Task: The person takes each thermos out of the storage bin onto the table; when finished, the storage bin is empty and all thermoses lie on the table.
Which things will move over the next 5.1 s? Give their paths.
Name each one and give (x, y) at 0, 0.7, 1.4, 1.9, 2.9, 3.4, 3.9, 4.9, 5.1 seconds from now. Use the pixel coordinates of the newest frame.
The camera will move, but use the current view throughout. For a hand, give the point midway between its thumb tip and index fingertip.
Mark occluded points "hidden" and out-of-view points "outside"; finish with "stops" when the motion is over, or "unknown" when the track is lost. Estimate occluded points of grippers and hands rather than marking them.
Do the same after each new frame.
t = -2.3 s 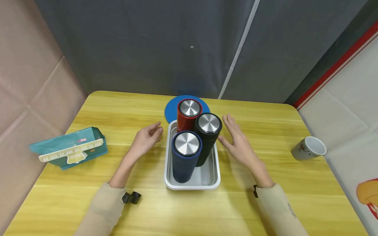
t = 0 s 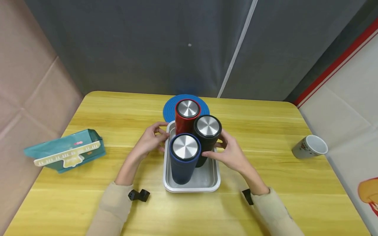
black thermos: (206, 139) (210, 135) (214, 131) (216, 125) (240, 110) (238, 116) (235, 119) stops
right hand: (205, 142) (209, 137) (213, 132) (216, 127) (242, 111) (240, 115) (238, 117) stops

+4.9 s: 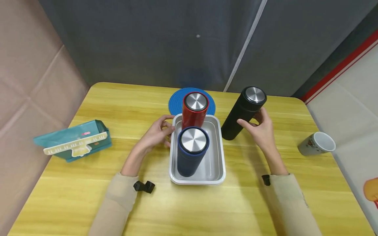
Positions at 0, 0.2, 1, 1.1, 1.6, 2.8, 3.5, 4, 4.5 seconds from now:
blue thermos: (192, 151) (192, 151) (192, 151) (192, 151) (192, 151) (191, 151) (200, 144) (210, 134) (220, 122)
right hand: (245, 113) (246, 113) (255, 125) (254, 129) (223, 145) (192, 152) (202, 144) (212, 135) (221, 123)

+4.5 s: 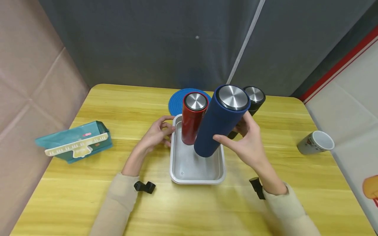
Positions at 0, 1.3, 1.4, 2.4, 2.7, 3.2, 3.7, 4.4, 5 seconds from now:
blue thermos: (220, 122) (260, 114) (262, 115) (271, 122) (272, 120) (269, 117) (266, 116) stops
right hand: (221, 122) (262, 114) (263, 114) (274, 121) (276, 119) (273, 115) (270, 114) (268, 115) (269, 119)

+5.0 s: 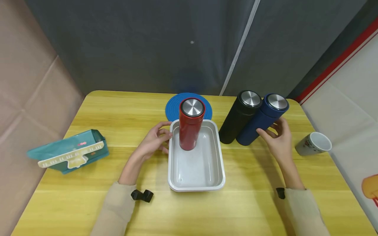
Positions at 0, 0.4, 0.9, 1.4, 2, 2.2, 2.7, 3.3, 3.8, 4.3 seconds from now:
red thermos: (191, 124) (191, 124) (191, 124) (191, 124) (191, 124) (190, 124) (192, 128) (199, 131) (213, 121) (236, 114)
right hand: (267, 122) (272, 130) (261, 137) (219, 131) (194, 124) (193, 124) (194, 127) (201, 131) (215, 121) (238, 115)

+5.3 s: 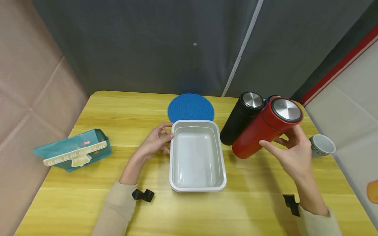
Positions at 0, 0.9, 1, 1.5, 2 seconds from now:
red thermos: (266, 129) (291, 132) (294, 130) (292, 125) (287, 123)
right hand: (271, 131) (296, 133) (298, 132) (297, 124) (292, 122)

